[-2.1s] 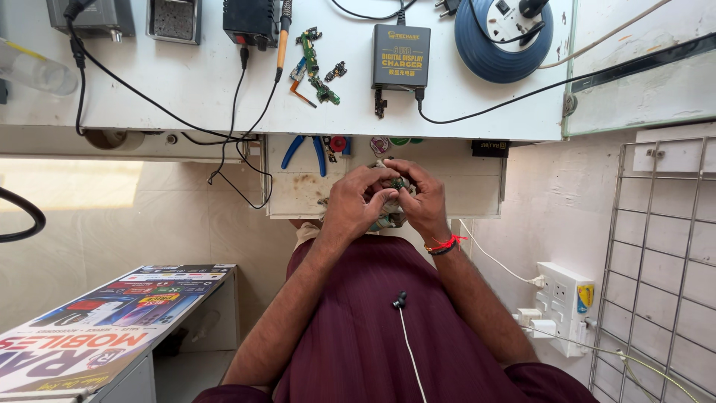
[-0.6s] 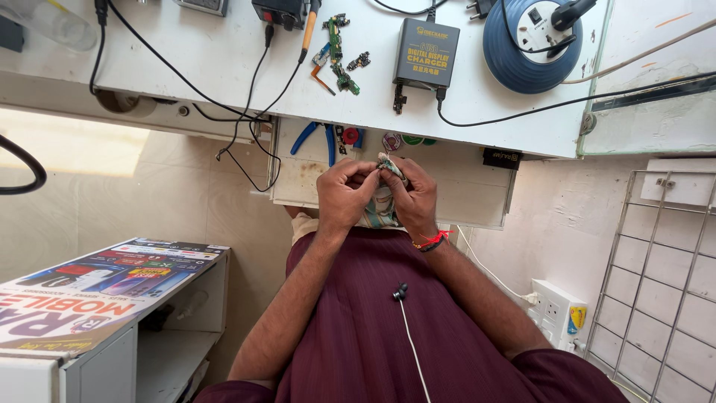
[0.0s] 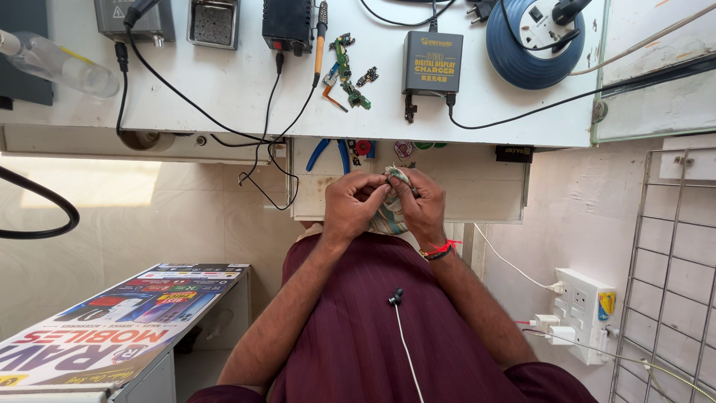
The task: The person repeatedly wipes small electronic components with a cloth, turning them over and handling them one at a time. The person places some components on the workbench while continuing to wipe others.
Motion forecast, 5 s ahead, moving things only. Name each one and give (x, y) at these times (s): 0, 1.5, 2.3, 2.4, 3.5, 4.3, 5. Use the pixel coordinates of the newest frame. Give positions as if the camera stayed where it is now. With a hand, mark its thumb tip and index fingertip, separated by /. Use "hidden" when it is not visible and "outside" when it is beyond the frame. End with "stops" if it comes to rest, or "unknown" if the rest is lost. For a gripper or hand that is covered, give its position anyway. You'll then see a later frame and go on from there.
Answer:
striped cloth: (388, 209) (399, 199) (389, 209) (386, 208) (383, 209) (384, 201) (390, 215)
small green circuit board: (388, 178) (383, 183) (369, 175) (369, 176) (375, 175) (366, 170) (389, 184)
left hand: (388, 187)/(387, 179) (377, 189)/(376, 184) (371, 182)/(372, 173) (372, 183)/(373, 173) (374, 182)/(374, 166) (369, 178)/(369, 170) (383, 193)/(382, 187)
right hand: (394, 179)/(391, 173) (429, 165)/(421, 156) (400, 181)/(394, 171) (396, 183)/(389, 174) (392, 183)/(390, 177) (399, 192)/(401, 192) (394, 180)/(390, 184)

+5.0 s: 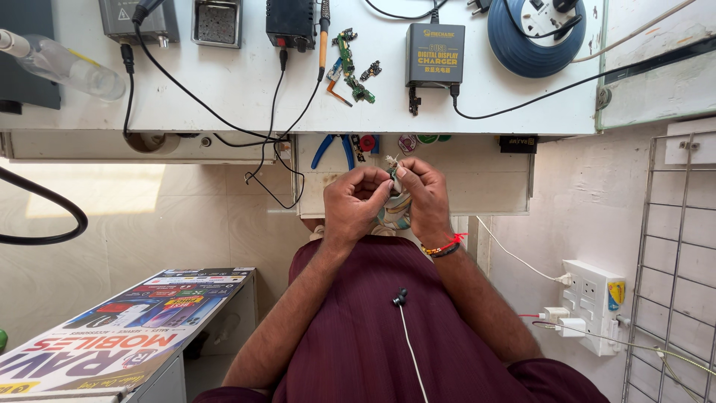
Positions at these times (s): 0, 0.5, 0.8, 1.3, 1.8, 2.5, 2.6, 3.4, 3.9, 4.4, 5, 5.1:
striped cloth: (396, 206) (394, 206) (395, 207) (400, 202) (412, 200) (428, 202) (431, 205) (426, 205) (424, 206) (429, 202) (403, 218) (396, 223)
small green circuit board: (393, 175) (394, 178) (395, 178) (403, 185) (415, 180) (448, 110) (447, 112) (455, 116) stops
small green circuit board: (364, 94) (364, 94) (364, 94) (364, 94) (364, 94) (364, 94) (364, 94) (364, 94) (381, 101) (409, 164) (391, 183) (387, 188)
left hand: (388, 184)/(386, 178) (389, 187)/(388, 178) (387, 185)/(386, 178) (397, 193)/(397, 187) (408, 188)/(402, 179) (430, 108)/(424, 108) (431, 108)/(424, 109) (377, 107)/(363, 80) (393, 117)/(379, 92) (417, 174)/(415, 151) (393, 195)/(392, 183) (386, 194)/(387, 183)
right hand: (399, 170)/(394, 174) (402, 172)/(398, 178) (407, 165)/(407, 175) (407, 179)/(408, 194) (415, 171)/(415, 177) (455, 198)/(449, 210) (457, 197)/(450, 210) (463, 200)/(455, 209) (457, 192)/(446, 198) (424, 165)/(415, 157) (406, 189)/(405, 182) (397, 194)/(393, 191)

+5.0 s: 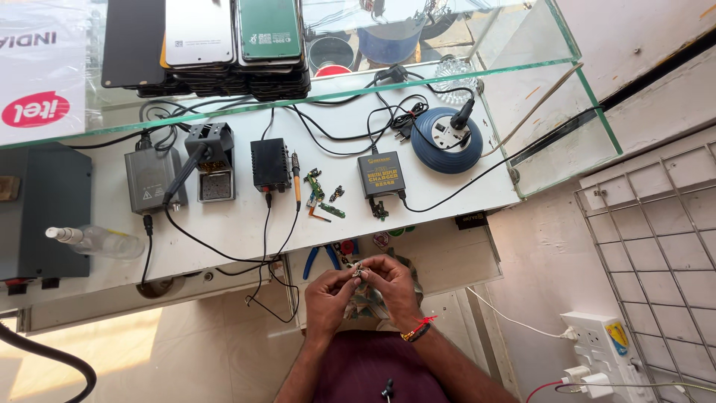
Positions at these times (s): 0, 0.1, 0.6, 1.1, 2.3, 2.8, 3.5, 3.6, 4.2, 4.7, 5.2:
striped cloth: (369, 298) (365, 303) (349, 309) (386, 311) (378, 290) stops
small green circuit board: (358, 270) (355, 275) (343, 275) (366, 278) (369, 247) (368, 253) (371, 263) (371, 263) (373, 261) stops
left hand: (357, 280)/(355, 271) (351, 281)/(351, 272) (335, 290)/(334, 280) (367, 284)/(358, 269) (365, 254)/(360, 246) (363, 257)/(357, 249) (369, 265)/(368, 262) (374, 267)/(373, 264) (372, 267)/(371, 263) (371, 264)/(368, 255) (369, 265)/(361, 253)
right hand: (367, 274)/(365, 267) (360, 279)/(357, 277) (346, 284)/(345, 280) (381, 288)/(376, 288) (377, 266)/(372, 252) (382, 267)/(378, 256) (386, 261)/(379, 256) (381, 270)/(371, 260) (378, 271)/(372, 266) (377, 259)/(379, 266) (383, 251)/(383, 265)

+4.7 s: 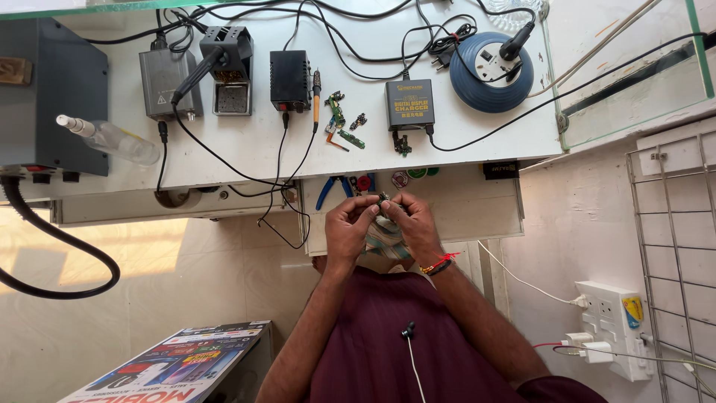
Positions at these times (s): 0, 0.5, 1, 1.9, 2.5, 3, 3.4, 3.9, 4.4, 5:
striped cloth: (384, 233) (386, 232) (384, 234) (386, 226) (386, 221) (381, 224) (382, 212) (386, 223) stops
left hand: (377, 206)/(376, 197) (374, 208)/(368, 194) (370, 202)/(368, 192) (374, 201)/(375, 197) (376, 198)/(378, 190) (371, 197)/(367, 188) (362, 188)/(358, 183) (379, 195)/(376, 181) (382, 195)/(373, 180) (373, 194)/(356, 178)
right hand: (385, 202)/(386, 210) (392, 194)/(390, 210) (396, 200)/(398, 215) (391, 204)/(392, 197) (395, 192)/(389, 192) (384, 198)/(383, 205) (369, 210)/(368, 216) (390, 200)/(396, 194) (394, 190)/(396, 189) (387, 193)/(383, 189)

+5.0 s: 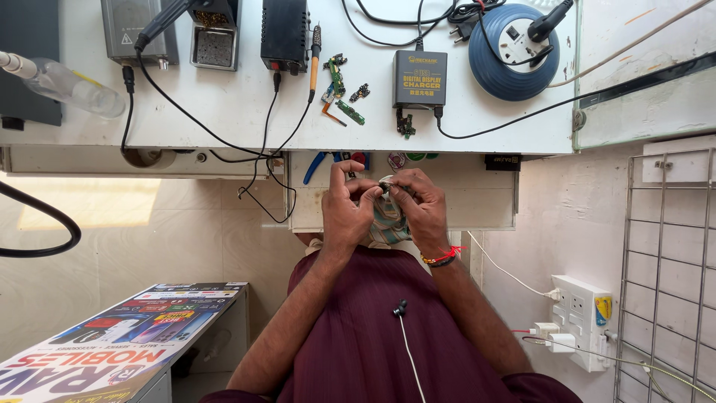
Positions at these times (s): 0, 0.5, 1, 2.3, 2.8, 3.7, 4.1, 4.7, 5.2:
left hand: (378, 188)/(361, 167) (370, 183)/(372, 173) (370, 182)/(370, 170) (381, 188)/(389, 171) (382, 196)/(378, 175) (389, 198)/(387, 172) (382, 193)/(378, 167) (381, 187)/(386, 180) (386, 193)/(387, 193)
right hand: (393, 188)/(390, 183) (384, 190)/(380, 188) (379, 192)/(374, 182) (393, 193)/(395, 193) (429, 170)/(425, 167) (408, 187)/(399, 188) (394, 205)/(390, 191) (403, 187)/(391, 185) (420, 177)/(403, 189)

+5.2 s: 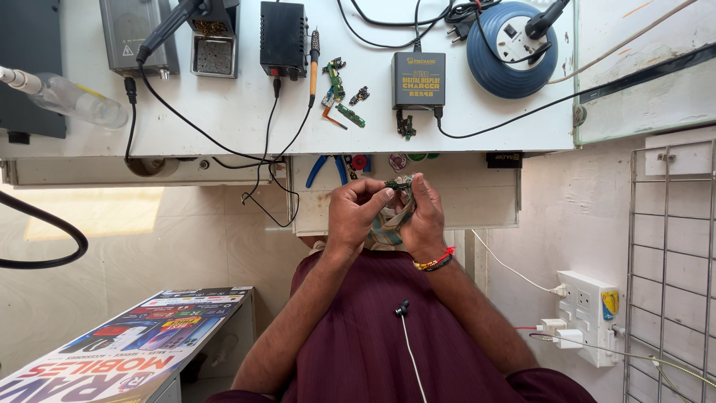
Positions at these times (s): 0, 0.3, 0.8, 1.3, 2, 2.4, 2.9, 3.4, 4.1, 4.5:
striped cloth: (392, 213) (388, 211) (388, 208) (389, 214) (395, 209) (400, 209) (399, 212) (406, 212) stops
small green circuit board: (396, 185) (391, 182) (390, 181) (392, 183) (388, 190) (392, 194) (393, 196) (403, 206) (393, 195) (398, 200)
left hand: (389, 190)/(390, 190) (384, 189)/(384, 188) (383, 189)/(382, 188) (384, 192)/(382, 194) (385, 197)/(382, 200) (383, 202)/(378, 203) (389, 205)/(383, 209) (397, 214)/(392, 215) (391, 202)/(393, 185) (394, 213)/(399, 187)
right hand: (423, 174)/(406, 185) (396, 187)/(393, 188) (415, 177)/(387, 172) (395, 190)/(400, 182) (412, 181)/(405, 181) (423, 173)/(416, 169) (404, 190)/(401, 194) (416, 207)/(416, 202) (401, 212)/(400, 206) (404, 201)/(404, 200)

